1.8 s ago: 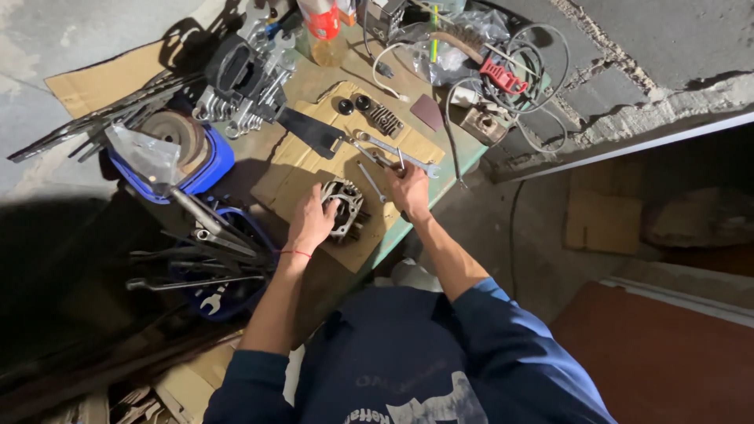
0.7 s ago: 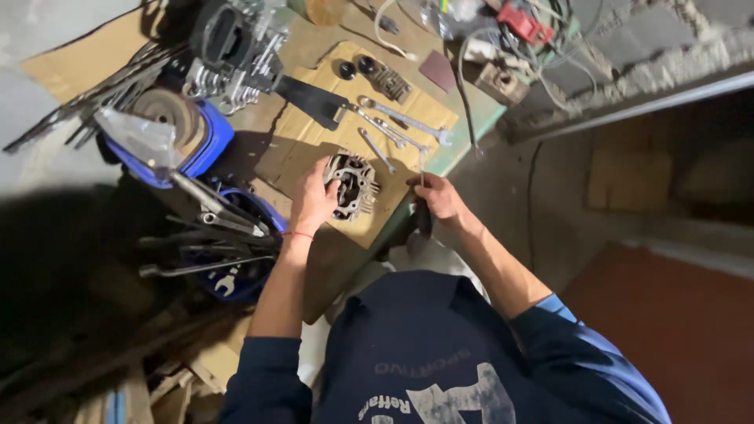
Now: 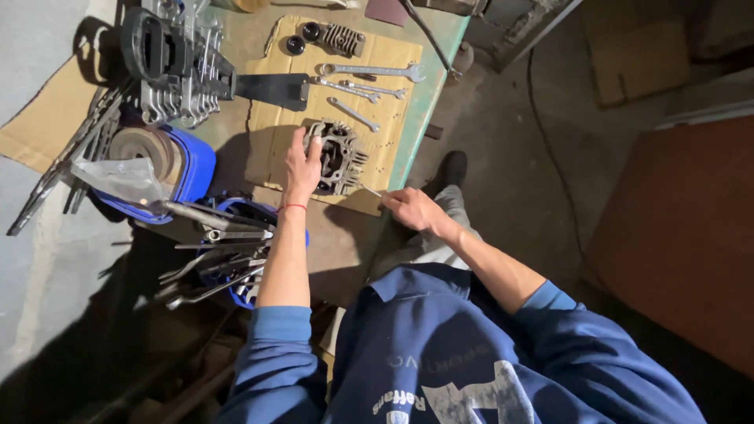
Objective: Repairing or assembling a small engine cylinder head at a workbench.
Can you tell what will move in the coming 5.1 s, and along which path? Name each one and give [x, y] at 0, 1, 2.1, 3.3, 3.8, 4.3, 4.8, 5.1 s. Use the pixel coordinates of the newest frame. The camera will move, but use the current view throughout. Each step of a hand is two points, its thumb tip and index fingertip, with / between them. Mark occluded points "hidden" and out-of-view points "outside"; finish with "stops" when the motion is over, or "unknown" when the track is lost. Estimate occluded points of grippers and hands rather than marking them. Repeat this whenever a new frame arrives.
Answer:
screwdriver with black and red handle: [395, 204] [378, 190] [377, 187] [374, 187] [375, 185] [378, 187] [377, 190] [370, 187]
left hand: [318, 140]/[306, 128] [316, 137]/[309, 125] [316, 137]/[307, 125] [315, 138]/[307, 125] [315, 138]/[307, 125] [317, 139]/[307, 125] [320, 149]/[307, 131] [326, 161]/[319, 154]
right hand: [388, 202]/[381, 207] [358, 185]/[368, 193] [328, 189]/[358, 191] [329, 195]/[353, 184] [329, 194]/[350, 183] [332, 196]/[357, 185] [335, 197]/[354, 183] [354, 193]/[371, 191]

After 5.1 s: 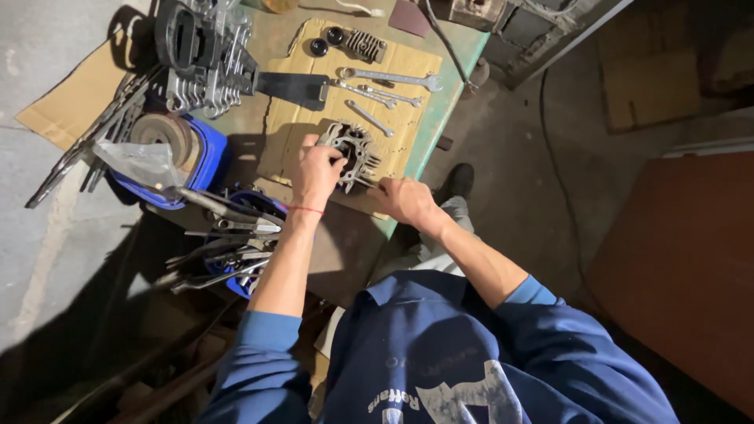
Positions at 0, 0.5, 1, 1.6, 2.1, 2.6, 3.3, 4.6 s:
left hand: [345, 163]/[339, 156] [345, 158]/[338, 158] [340, 160]/[333, 159] [352, 194]/[330, 136] [352, 197]/[328, 140] [350, 196]/[322, 141] [329, 194]/[325, 140] [327, 195]/[325, 140]
right hand: [370, 197]/[386, 196] [371, 191]/[386, 200] [361, 188]/[372, 191] [362, 193]/[371, 195] [365, 195]/[369, 198] [359, 195]/[375, 204] [364, 200]/[365, 195] [355, 189]/[358, 191]

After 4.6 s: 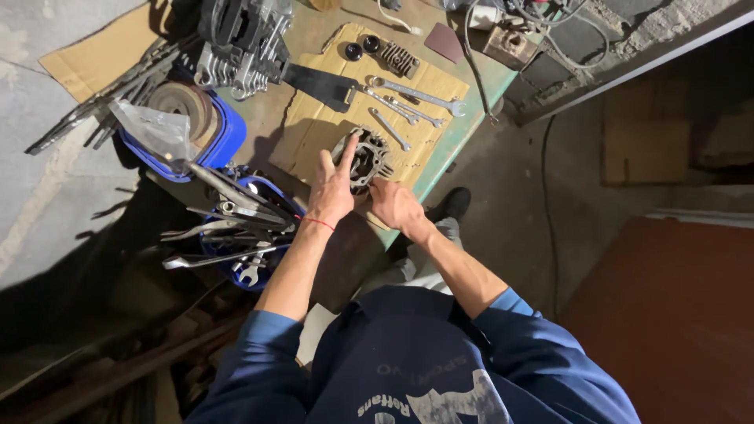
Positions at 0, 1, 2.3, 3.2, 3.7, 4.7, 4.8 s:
finned metal cylinder head: [364, 159] [360, 156] [344, 158] [350, 165] [350, 166] [338, 165] [338, 165]
screwdriver with black and red handle: [394, 201] [396, 198] [432, 200] [405, 194] [424, 181] [444, 167] [425, 179]
left hand: [343, 190]/[353, 135] [347, 188]/[349, 134] [369, 181]/[322, 140] [373, 194]/[326, 154] [375, 193]/[326, 155] [383, 201]/[339, 165] [401, 217]/[367, 186]
right hand: [372, 187]/[374, 190] [372, 191]/[380, 192] [379, 203]/[402, 197] [378, 162]/[380, 170] [402, 152]/[400, 156] [455, 140]/[444, 142] [436, 154]/[424, 156]

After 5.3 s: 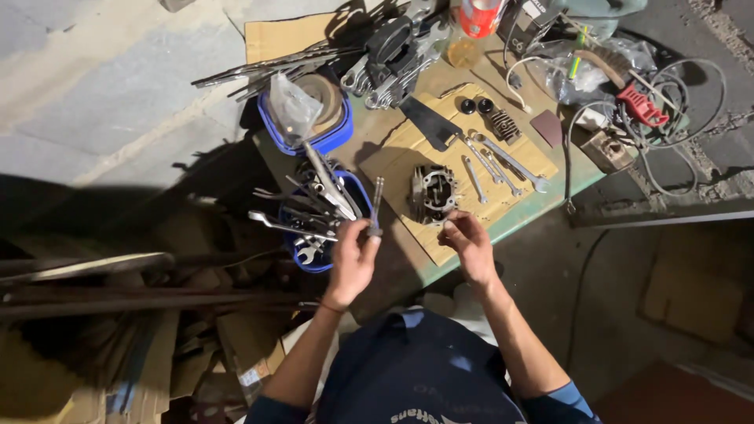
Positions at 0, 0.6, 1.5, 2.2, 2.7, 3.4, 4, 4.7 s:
finned metal cylinder head: [432, 193] [432, 193] [432, 193] [432, 193] [430, 197] [447, 198] stops
screwdriver with black and red handle: [375, 220] [290, 190] [308, 164] [317, 162] stops
left hand: [374, 237]/[368, 223] [292, 203]/[279, 191] [319, 162]/[299, 153] [397, 183]/[384, 163] [408, 186]/[393, 174] [425, 193]/[424, 186] [427, 192]/[422, 195] [430, 194]/[425, 195]
right hand: [449, 225]/[449, 217] [461, 244]/[458, 243] [459, 243]/[458, 245] [457, 239]/[461, 236] [430, 227]/[445, 219] [451, 217]/[454, 214] [443, 217]/[458, 215] [444, 218]/[461, 215]

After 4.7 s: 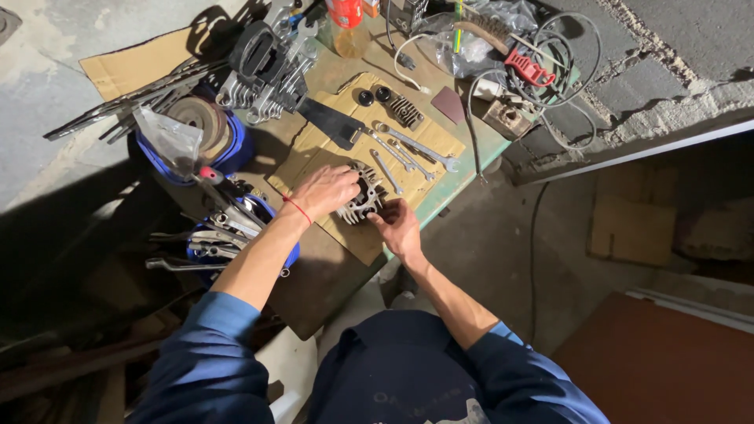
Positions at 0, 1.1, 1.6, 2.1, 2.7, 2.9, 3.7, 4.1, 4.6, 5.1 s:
small steel rocker arm: hidden [354, 215] [355, 212] [400, 198] [409, 188] [408, 189] [407, 187] [403, 181] stops
left hand: [349, 195]/[344, 197] [340, 229]/[345, 219] [346, 218]/[346, 214] [353, 192]/[341, 159] [358, 235]/[332, 177] [357, 236]/[333, 180] [346, 184]/[336, 172] [341, 176]/[339, 173] [336, 175]/[336, 172] [333, 175]/[338, 172]
right hand: [369, 215]/[387, 207] [371, 218]/[373, 209] [368, 212]/[368, 201] [405, 208]/[409, 205] [409, 198]/[414, 190] [409, 202]/[415, 192] [410, 205]/[421, 191] stops

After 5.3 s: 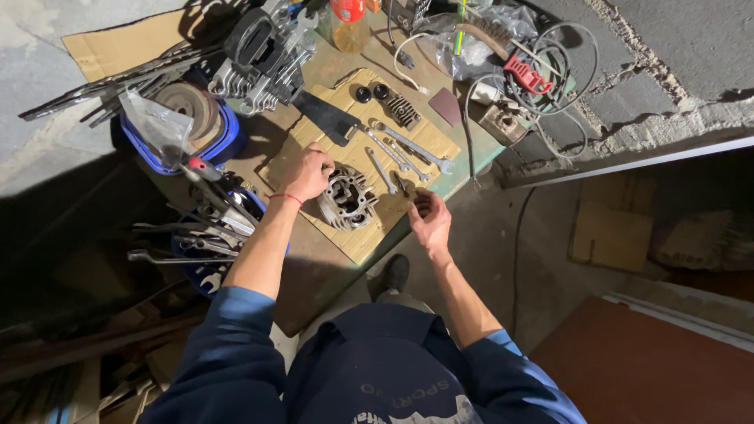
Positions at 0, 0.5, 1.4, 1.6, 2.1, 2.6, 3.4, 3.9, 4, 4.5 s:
small steel rocker arm: hidden hidden hidden hidden [348, 193] [355, 191] [349, 191] [348, 192] [350, 192] [388, 158]
left hand: [328, 172]/[332, 169] [327, 170]/[331, 164] [334, 173]/[337, 170] [338, 173]/[336, 172] [329, 165]/[332, 163] [339, 182]/[343, 176] [330, 188]/[333, 177] [328, 189]/[333, 176] [328, 193]/[332, 179] [378, 146]/[377, 139]
right hand: [409, 203]/[418, 192] [343, 202]/[351, 193] [339, 191]/[350, 189] [336, 190]/[346, 186] [344, 197]/[351, 191] [363, 207]/[366, 204] [362, 207]/[370, 197] [363, 205]/[375, 193] [365, 203]/[376, 187] [397, 173]/[402, 163]

